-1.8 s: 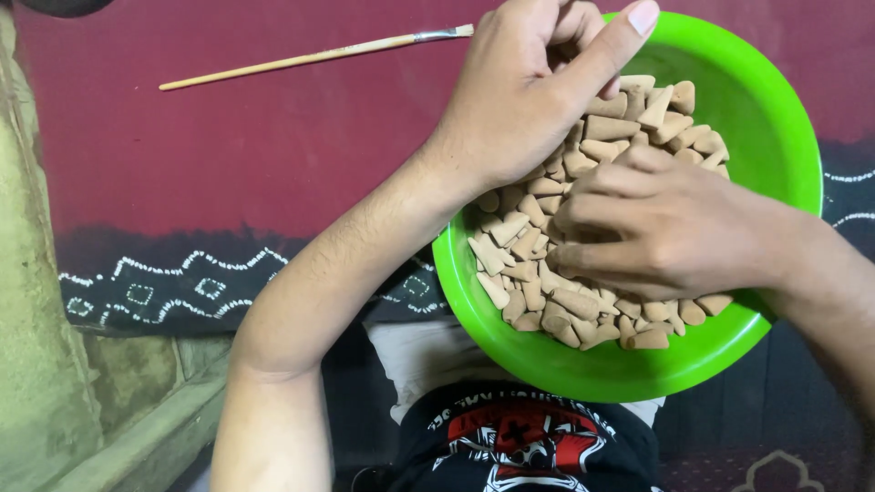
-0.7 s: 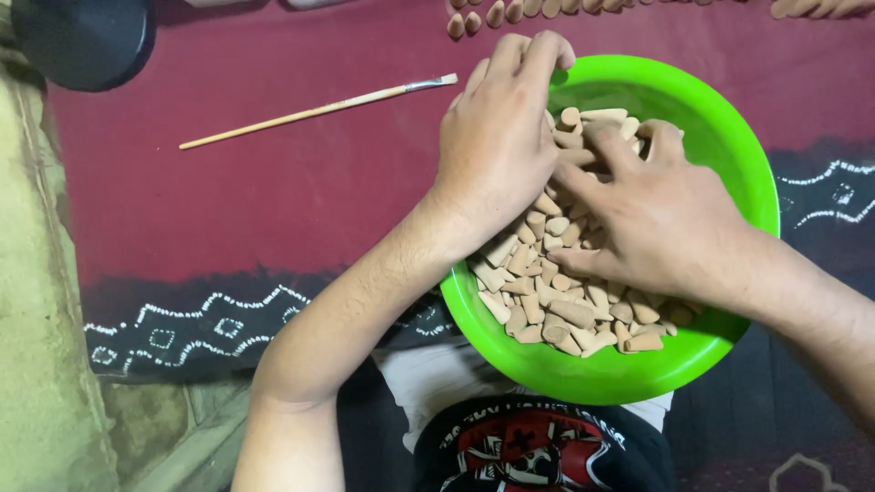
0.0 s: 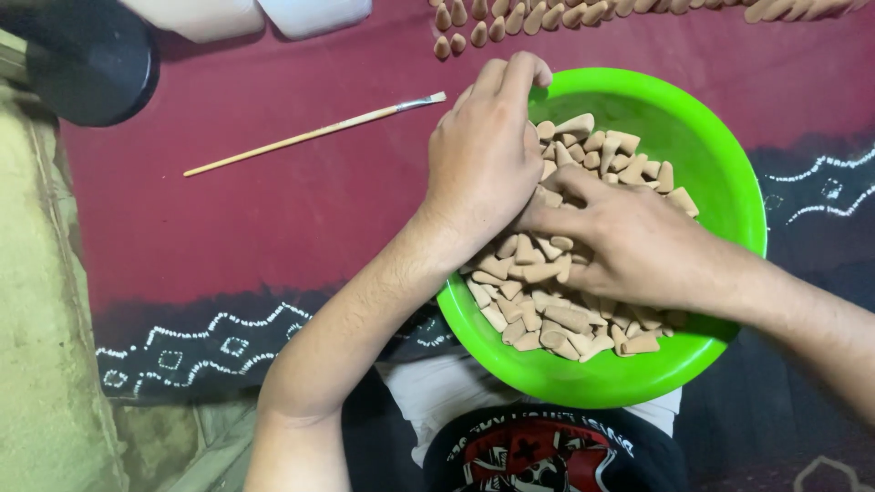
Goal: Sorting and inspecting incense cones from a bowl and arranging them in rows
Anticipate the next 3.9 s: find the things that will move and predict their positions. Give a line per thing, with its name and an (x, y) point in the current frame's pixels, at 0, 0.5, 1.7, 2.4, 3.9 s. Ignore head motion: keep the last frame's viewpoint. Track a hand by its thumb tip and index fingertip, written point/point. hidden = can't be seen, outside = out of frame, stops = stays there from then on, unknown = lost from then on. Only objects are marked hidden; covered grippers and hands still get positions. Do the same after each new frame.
green plastic bowl: (602, 238) (601, 235) (607, 216) (602, 213) (600, 219)
right hand: (568, 274)/(525, 230) (591, 351)/(536, 316) (569, 235)/(536, 203) (616, 319)/(572, 281) (577, 181)/(559, 150)

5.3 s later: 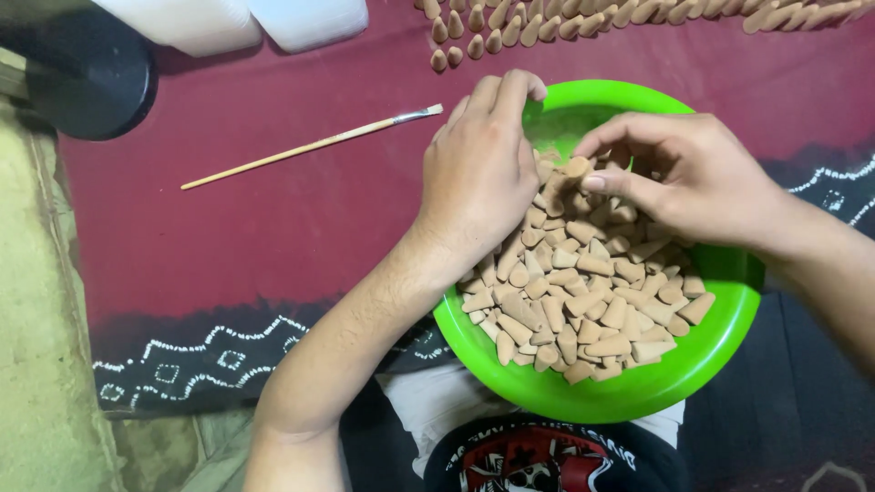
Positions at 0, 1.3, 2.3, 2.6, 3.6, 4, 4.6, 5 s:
green plastic bowl: (599, 250) (598, 250) (597, 248) (597, 250) (600, 247) (597, 249) (571, 251) (570, 258)
left hand: (503, 145)/(534, 97) (573, 129)/(534, 173) (577, 123)/(543, 162) (572, 126)/(537, 165) (571, 127)/(554, 125) (582, 132)/(566, 130) (652, 249)/(665, 203) (668, 219)/(638, 216)
right hand: (589, 183)/(577, 160) (591, 252)/(594, 173) (621, 188)/(632, 185) (599, 183)/(636, 186) (610, 319)/(612, 224) (543, 341)/(553, 251) (757, 235)/(762, 215) (756, 252)/(729, 230)

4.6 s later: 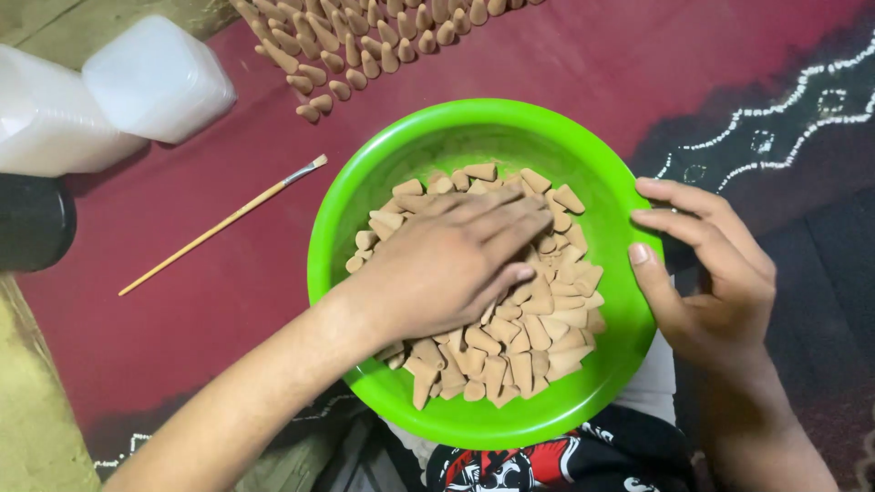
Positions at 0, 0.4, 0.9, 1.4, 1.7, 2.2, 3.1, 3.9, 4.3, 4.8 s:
tan incense cone: hidden hidden hidden hidden hidden hidden hidden (557, 291) (528, 318) (505, 349)
left hand: (532, 275)/(550, 215) (536, 245)/(519, 239) (542, 212)/(521, 190) (551, 205)/(544, 186) (537, 174)/(542, 156) (476, 196)/(513, 174) (494, 211)/(538, 186) (535, 292)/(551, 260) (512, 326)/(525, 301) (509, 399)/(503, 370)
right hand: (640, 236)/(640, 213) (647, 251)/(625, 226) (646, 253)/(618, 229) (645, 248)/(616, 225) (646, 248)/(617, 224) (649, 250)/(619, 225) (648, 247)/(618, 224) (549, 331)/(555, 266) (547, 353)/(558, 306) (526, 319)/(526, 318)

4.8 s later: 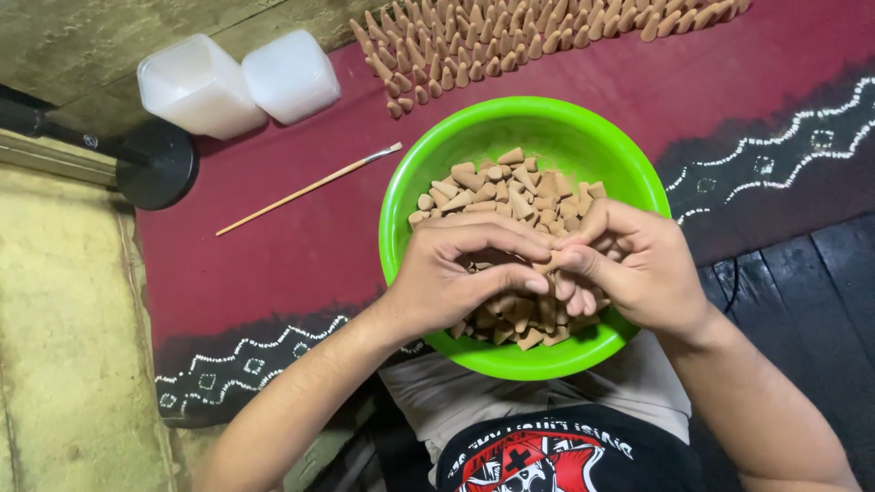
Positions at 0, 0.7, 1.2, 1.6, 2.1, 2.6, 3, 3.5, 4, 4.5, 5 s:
tan incense cone: (545, 262) (552, 243) (556, 223) (552, 213) (548, 201) (562, 200) (562, 198) (473, 196) (456, 196) (449, 197) (463, 226)
left hand: (549, 282)/(547, 256) (539, 242)/(543, 234) (534, 229)/(540, 224) (443, 226)/(481, 217) (491, 222)/(496, 193) (557, 208)/(545, 201) (558, 224)/(547, 204) (468, 209)/(457, 200) (452, 210)/(441, 201) (446, 211)/(436, 200) (463, 244)/(449, 237)
right hand: (563, 253)/(562, 256) (576, 238)/(573, 231) (579, 219)/(568, 226) (584, 231)/(552, 197) (558, 210)/(540, 191) (571, 202)/(576, 186) (570, 171)/(566, 186) (578, 182)/(574, 170) (571, 170)/(562, 155) (592, 199)/(581, 186) (531, 238)/(499, 193)

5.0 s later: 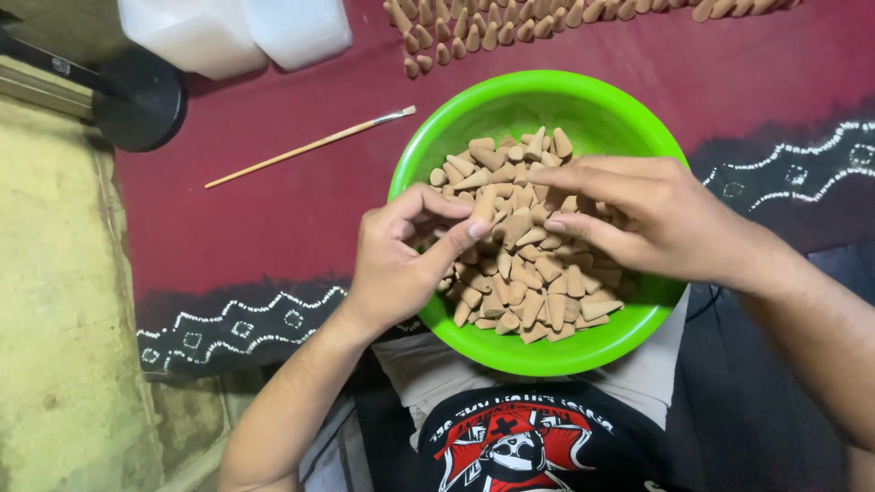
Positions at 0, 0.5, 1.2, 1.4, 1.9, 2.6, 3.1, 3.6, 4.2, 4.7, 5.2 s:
green plastic bowl: (541, 223) (541, 223) (541, 223) (541, 223) (545, 223) (541, 210) (535, 213) (554, 211) (573, 216) (556, 212) (544, 204)
tan incense cone: (483, 206) (609, 160) (686, 14) (694, 9) (694, 9) (694, 9) (694, 9) (694, 9) (694, 9) (694, 9) hidden
tan incense cone: hidden hidden hidden hidden hidden hidden hidden (629, 216) (646, 221) (735, 17) (672, 9)
left hand: (482, 226)/(467, 217) (498, 229)/(500, 228) (480, 215)/(480, 211) (483, 218)/(482, 209) (594, 336)/(636, 290) (573, 239)/(589, 215) (627, 239)/(627, 231) (617, 209)/(617, 195) (649, 216)/(641, 219) (510, 206)/(511, 202) (500, 215)/(494, 203)
right hand: (556, 229)/(529, 175) (622, 163)/(626, 148) (697, 16)/(694, 12) outside (703, 161)/(672, 136) (692, 212)/(680, 165) (706, 189)/(691, 152) (717, 207)/(714, 161) (630, 232)/(642, 223) (724, 14)/outside (667, 1)/outside

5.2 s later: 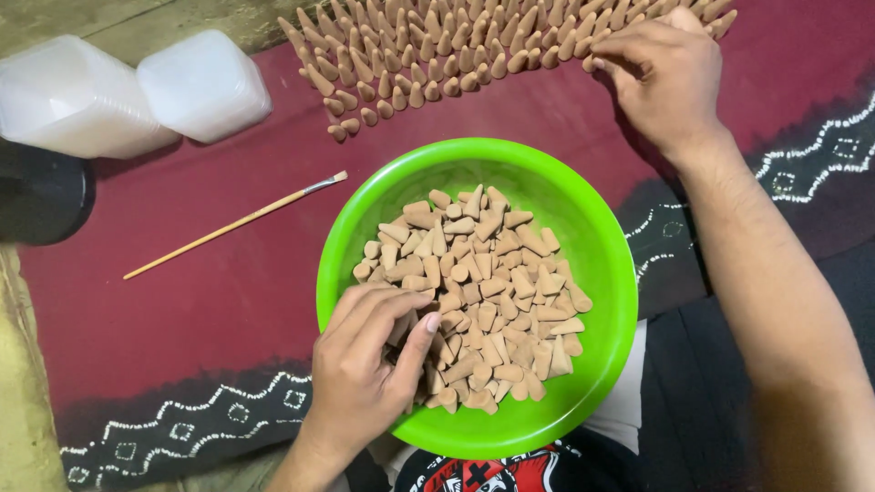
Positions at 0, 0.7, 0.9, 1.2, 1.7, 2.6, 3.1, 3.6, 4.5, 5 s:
green plastic bowl: (477, 298) (468, 316) (468, 329) (477, 341) (471, 341) (431, 348) (430, 334) (437, 335) (441, 336) (444, 333)
left hand: (433, 316)/(426, 301) (341, 311)/(357, 284) (331, 317)/(332, 273) (356, 304)/(338, 260) (359, 281)/(351, 244) (351, 224)/(367, 211) (362, 231)/(375, 213) (362, 228)/(373, 215) (358, 226)/(367, 210) (360, 226)/(372, 207)
right hand: (586, 54)/(590, 50) (472, 381)/(408, 287) (441, 406)/(375, 329) (453, 374)/(425, 322) (523, 299)/(476, 296) (432, 364)/(424, 337) (538, 324)/(477, 291) (423, 297)/(402, 274) (401, 332)/(394, 290) (438, 291)/(384, 273)

